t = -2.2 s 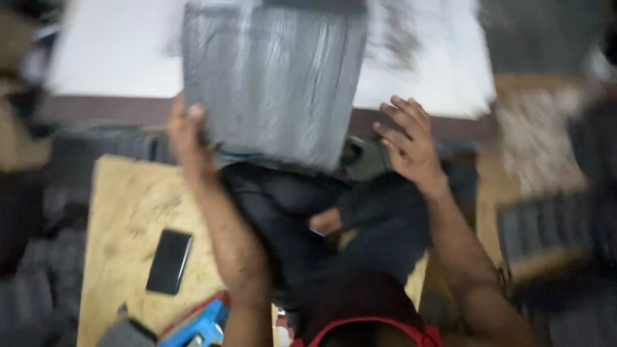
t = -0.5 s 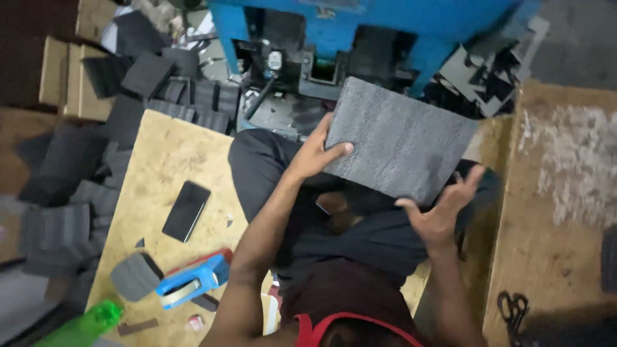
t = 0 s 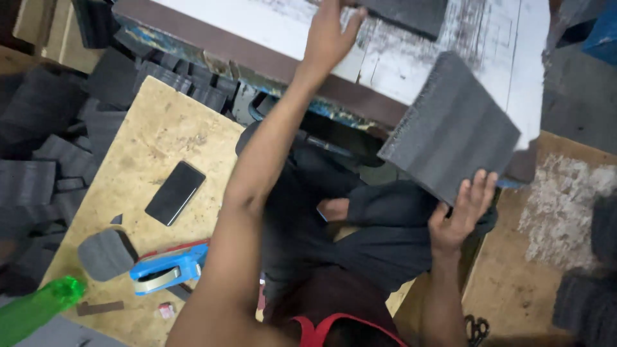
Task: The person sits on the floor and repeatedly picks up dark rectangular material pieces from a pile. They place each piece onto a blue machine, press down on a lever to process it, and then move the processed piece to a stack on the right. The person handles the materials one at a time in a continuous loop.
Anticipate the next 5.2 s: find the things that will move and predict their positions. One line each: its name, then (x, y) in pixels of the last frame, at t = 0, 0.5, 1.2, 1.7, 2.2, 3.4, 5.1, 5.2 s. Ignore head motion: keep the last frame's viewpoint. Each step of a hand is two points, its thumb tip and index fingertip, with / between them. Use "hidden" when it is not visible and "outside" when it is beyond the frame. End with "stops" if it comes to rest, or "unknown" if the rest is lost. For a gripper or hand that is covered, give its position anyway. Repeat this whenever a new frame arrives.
dark grey foam sheet: (405, 12) outside outside hidden hidden hidden hidden hidden
dark grey foam sheet: (450, 130) (399, 100) (407, 4) hidden hidden hidden (202, 72) (139, 115)
stack of dark grey foam sheets: hidden hidden hidden outside outside outside (551, 272) (549, 256)
left hand: (365, 9)/outside outside (192, 56)/(182, 48) unknown
right hand: (451, 202)/(466, 180) (422, 157)/(424, 133) (425, 51)/(429, 17) (496, 283)/(508, 275) outside outside (515, 301)/(531, 299) (528, 286)/(544, 282)

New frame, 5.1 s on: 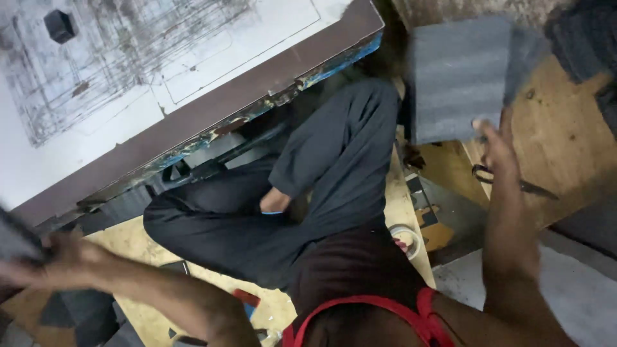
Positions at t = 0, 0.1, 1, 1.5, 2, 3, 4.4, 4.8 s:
dark grey foam sheet: (17, 237) (19, 304) (56, 249) (86, 229) hidden hidden hidden hidden
stack of dark grey foam sheets: (465, 79) (451, 65) (437, 27) (461, 39) stops
dark grey foam sheet: hidden hidden hidden (567, 2) (346, 143) (121, 7) hidden hidden
dark grey foam sheet: hidden hidden hidden hidden hidden hidden (493, 15) outside
left hand: (23, 252)/outside (23, 314)/(10, 311) (122, 261)/(117, 264) (123, 287)/(114, 278) (174, 275)/(127, 237) (186, 154)/(174, 133) (245, 157)/(240, 138) (244, 155)/(239, 137)
right hand: (478, 124)/(498, 103) (478, 99)/(496, 76) (433, 82)/(480, 40) (538, 51)/(572, 28) (422, 142)/(422, 106) (176, 15)/(143, 8) (473, 100)/(494, 47) (555, 73)/(581, 44)

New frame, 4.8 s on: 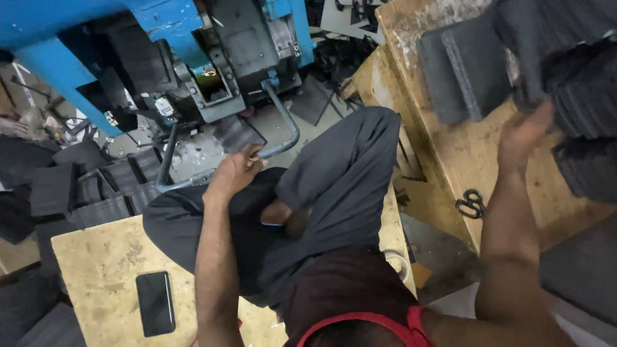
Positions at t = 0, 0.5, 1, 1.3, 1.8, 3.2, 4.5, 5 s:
dark grey foam sheet: (535, 43) (308, 142) (231, 104) (218, 85) (130, 49) hidden hidden (72, 31)
dark grey foam sheet: hidden (463, 55) (463, 55) (463, 55) (463, 55) (456, 46) (232, 135) (88, 45)
left hand: (264, 161)/(260, 144) (269, 172)/(261, 147) (235, 164)/(227, 139) (129, 47)/(104, 48) outside outside (205, 167)/(163, 130) (106, 58)/(86, 52)
right hand: (527, 113)/(546, 93) (381, 145)/(376, 119) (316, 148)/(294, 128) (294, 108)/(270, 83) (216, 66)/(190, 42) (411, 70)/(439, 40) (341, 132)/(352, 101) (205, 80)/(176, 54)

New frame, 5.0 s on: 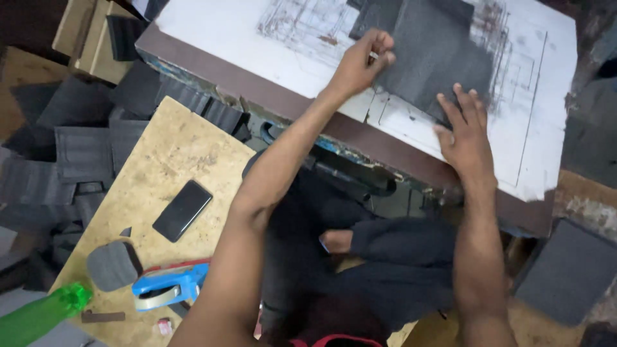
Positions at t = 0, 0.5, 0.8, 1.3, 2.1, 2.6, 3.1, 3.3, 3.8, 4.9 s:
dark grey foam sheet: (390, 14) (264, 25) (168, 33) (339, 46) hidden hidden hidden hidden hidden hidden
dark grey foam sheet: (436, 66) (410, 47) (413, 26) (447, 55) (447, 55) (447, 55) (447, 55) (447, 55) hidden hidden
dark grey foam sheet: (569, 273) (569, 273) (569, 273) (569, 273) (607, 277) (490, 236) (522, 144) (471, 107) (435, 92) hidden
right hand: (433, 132)/(439, 98) (439, 113)/(437, 89) (450, 74)/(440, 52) (458, 121)/(467, 96) (552, 295)/(583, 295) (519, 288)/(550, 274) (486, 214)/(505, 199) (484, 166)/(491, 147) (458, 148)/(461, 130) (576, 245)/(609, 245)

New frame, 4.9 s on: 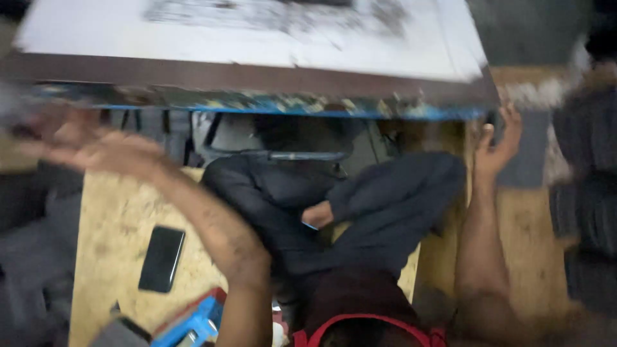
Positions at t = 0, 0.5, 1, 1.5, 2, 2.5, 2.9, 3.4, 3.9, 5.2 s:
dark grey foam sheet: hidden hidden hidden hidden (267, 27) (236, 19) (30, 158) (188, 77) hidden hidden
dark grey foam sheet: (525, 147) (536, 142) (507, 191) (373, 147) (345, 44) (300, 73) (258, 2) hidden hidden hidden
dark grey foam sheet: hidden hidden hidden hidden (443, 175) (443, 175) (443, 175) (443, 175) (513, 141) (487, 165)
left hand: (73, 142)/(40, 136) (194, 100)/(179, 87) (263, 115)/(249, 97) (328, 168)/(312, 119) (250, 64)/(226, 39) (188, 14)/(192, 25) (74, 166)/(74, 157) (119, 132)/(118, 113) (99, 154)/(46, 171) (331, 199)/(309, 140)
right hand: (478, 123)/(500, 110) (491, 170)/(529, 161) (478, 169)/(499, 136) (422, 202)/(462, 163) (387, 102)/(388, 75) (354, 101)/(340, 85) (305, 34)/(288, 18) (304, 74)/(296, 39) (481, 162)/(504, 156) (520, 222)/(542, 196)

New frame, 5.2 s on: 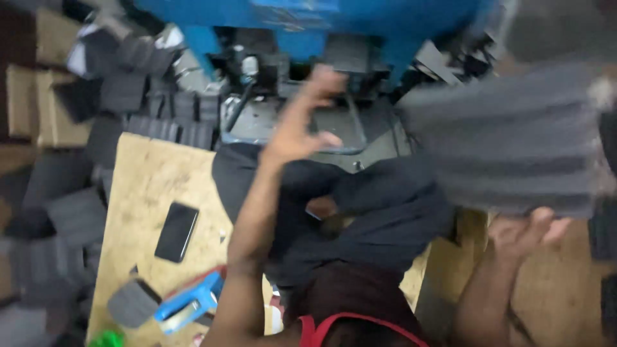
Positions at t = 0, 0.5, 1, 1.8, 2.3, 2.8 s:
dark grey foam sheet: hidden outside outside (114, 17) (260, 64) hidden
dark grey foam sheet: (506, 143) (334, 42) (325, 41) outside hidden hidden
left hand: (339, 145)/(330, 83) (322, 49)/(322, 33) unknown
right hand: (531, 214)/(565, 193) (398, 104)/(389, 66) (374, 97)/(378, 56) outside (464, 116)/(479, 101) (527, 228)/(543, 224)

